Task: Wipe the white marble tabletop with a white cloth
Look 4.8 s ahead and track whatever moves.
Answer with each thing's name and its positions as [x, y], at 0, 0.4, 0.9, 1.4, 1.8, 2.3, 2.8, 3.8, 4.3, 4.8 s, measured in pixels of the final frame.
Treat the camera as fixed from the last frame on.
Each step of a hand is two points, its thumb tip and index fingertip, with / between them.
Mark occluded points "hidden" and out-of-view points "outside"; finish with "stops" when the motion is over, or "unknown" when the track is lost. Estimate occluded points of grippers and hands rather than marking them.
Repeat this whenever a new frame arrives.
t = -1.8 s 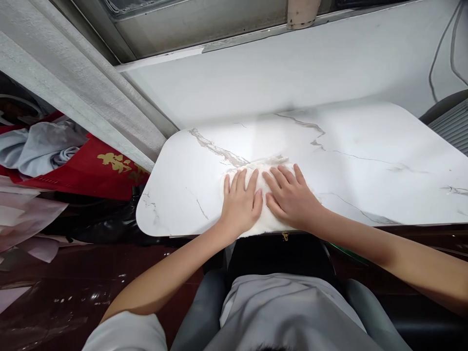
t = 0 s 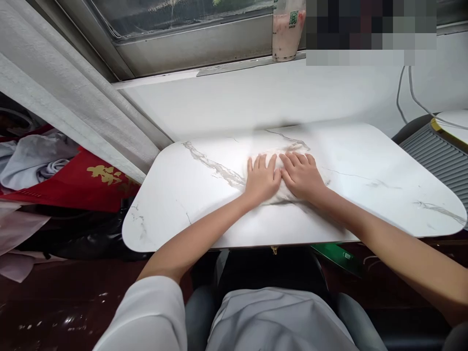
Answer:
white cloth: [283, 178] [309, 215] [308, 176] [302, 143] [302, 143] [315, 179] [328, 200] [324, 140] [322, 146] [309, 182]
left hand: [276, 169]/[275, 156] [304, 207]/[300, 186] [306, 165]/[304, 153] [298, 133]/[299, 126] [298, 134]/[298, 127] [312, 169]/[310, 156] [328, 193]/[322, 174] [324, 129]/[321, 123] [322, 136]/[318, 129] [308, 173]/[305, 160]
right hand: [283, 168]/[280, 157] [310, 202]/[304, 189] [311, 161]/[307, 155] [304, 129]/[302, 128] [305, 132]/[303, 129] [320, 169]/[317, 161] [332, 186]/[327, 177] [331, 128]/[326, 126] [329, 134]/[325, 132] [316, 170]/[311, 161]

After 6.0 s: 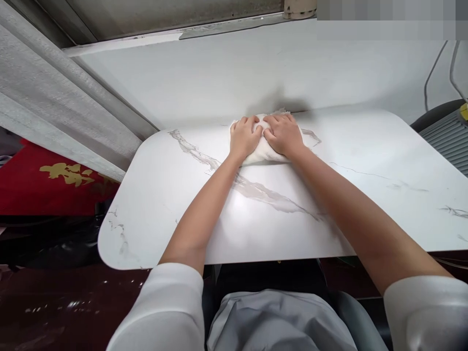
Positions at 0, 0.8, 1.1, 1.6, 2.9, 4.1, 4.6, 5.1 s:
white cloth: [263, 140] [261, 137] [259, 163] [252, 217] [218, 137] [195, 217] [182, 190] [184, 148]
left hand: [257, 126]/[260, 123] [253, 125]/[256, 120] [250, 148]/[254, 141] [243, 203]/[247, 186] [208, 126]/[213, 121] [179, 207]/[186, 193] [168, 183]/[174, 174] [172, 135]/[177, 134]
right hand: [266, 126]/[263, 123] [266, 126]/[263, 120] [263, 151]/[257, 140] [252, 205]/[248, 184] [219, 125]/[215, 122] [185, 213]/[184, 190] [174, 188]/[173, 175] [179, 141]/[183, 135]

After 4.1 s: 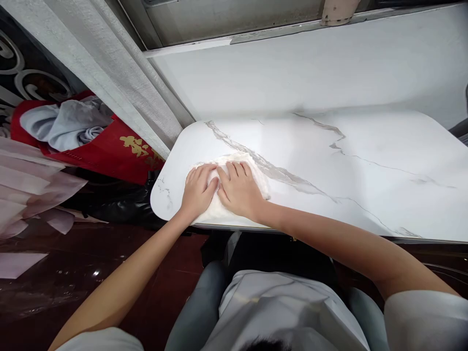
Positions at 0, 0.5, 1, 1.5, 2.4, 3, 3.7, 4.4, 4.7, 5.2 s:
white cloth: [225, 190] [215, 169] [217, 136] [212, 129] [186, 173] [204, 177] [231, 132] [235, 130] [245, 147] [276, 193]
left hand: [215, 179]/[219, 170] [206, 160]/[209, 155] [209, 124]/[212, 124] [204, 119]/[209, 115] [175, 164]/[182, 157] [193, 167]/[197, 160] [224, 122]/[228, 118] [228, 121]/[233, 117] [237, 136]/[242, 131] [272, 181]/[272, 168]
right hand: [219, 184]/[218, 167] [211, 164]/[209, 155] [215, 129]/[218, 125] [208, 117]/[214, 117] [179, 170]/[185, 155] [199, 170]/[200, 161] [231, 124]/[228, 119] [238, 124]/[234, 118] [248, 141]/[244, 133] [280, 187]/[271, 169]

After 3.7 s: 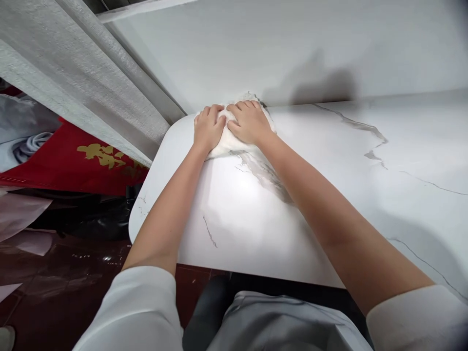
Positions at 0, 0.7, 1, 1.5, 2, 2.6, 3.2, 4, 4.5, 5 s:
white cloth: [230, 130] [236, 127] [249, 152] [291, 224] [310, 181] [311, 128] [316, 129] [381, 234] [402, 198] [396, 142]
left hand: [222, 117]/[226, 111] [226, 117]/[232, 110] [239, 138]/[245, 131] [287, 209]/[287, 187] [306, 165]/[307, 150] [311, 110]/[316, 103] [314, 114]/[316, 106] [384, 220]/[375, 191] [413, 182]/[403, 161] [401, 122]/[396, 113]
right hand: [230, 120]/[227, 112] [239, 120]/[234, 111] [254, 145]/[247, 133] [299, 220]/[285, 191] [317, 172]/[304, 152] [316, 109]/[309, 103] [323, 115]/[314, 106] [397, 228]/[378, 195] [423, 181]/[402, 164] [415, 121]/[395, 117]

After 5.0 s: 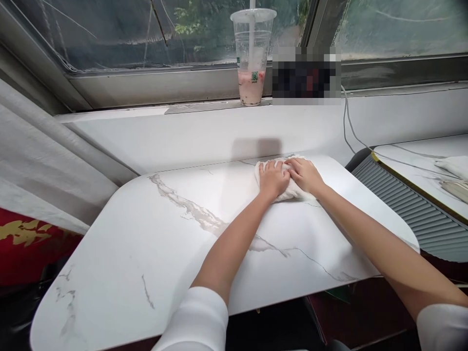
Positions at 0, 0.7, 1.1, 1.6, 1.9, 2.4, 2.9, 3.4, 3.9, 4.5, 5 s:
white cloth: [289, 180] [285, 173] [290, 193] [306, 240] [310, 237] [303, 181] [301, 169] [314, 191] [349, 241] [355, 216] [325, 170]
left hand: [284, 170]/[283, 164] [281, 164]/[279, 158] [285, 183]/[281, 174] [304, 230]/[296, 210] [310, 227]/[303, 208] [300, 172]/[298, 165] [299, 159]/[296, 154] [312, 183]/[307, 172] [344, 233]/[334, 213] [352, 205]/[346, 195] [321, 163]/[319, 157]
right hand: [290, 169]/[284, 166] [288, 165]/[282, 160] [291, 184]/[284, 176] [310, 231]/[299, 216] [315, 227]/[304, 214] [306, 173]/[300, 167] [306, 160]/[300, 155] [318, 185]/[311, 176] [352, 236]/[339, 217] [357, 209]/[346, 196] [327, 165]/[319, 158]

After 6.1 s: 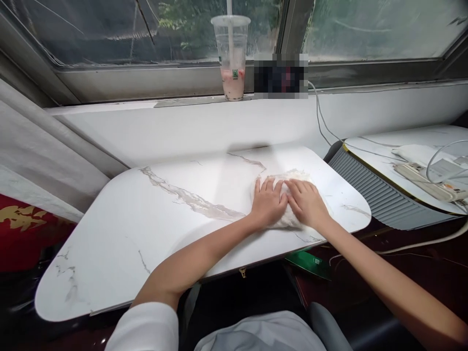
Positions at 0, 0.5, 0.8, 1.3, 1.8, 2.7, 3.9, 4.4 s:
white cloth: [287, 203] [270, 216] [260, 192] [253, 163] [253, 163] [252, 188] [216, 189] [205, 168]
left hand: [284, 192]/[283, 181] [267, 204]/[268, 192] [253, 180]/[255, 175] [244, 156]/[246, 151] [244, 154]/[246, 151] [246, 179]/[246, 171] [208, 181]/[211, 170] [197, 159]/[203, 153]
right hand: [288, 194]/[282, 183] [273, 205]/[268, 192] [261, 183]/[255, 174] [266, 119]/[265, 100] [262, 95]/[266, 80] [252, 181]/[247, 170] [212, 178]/[212, 168] [200, 157]/[205, 156]

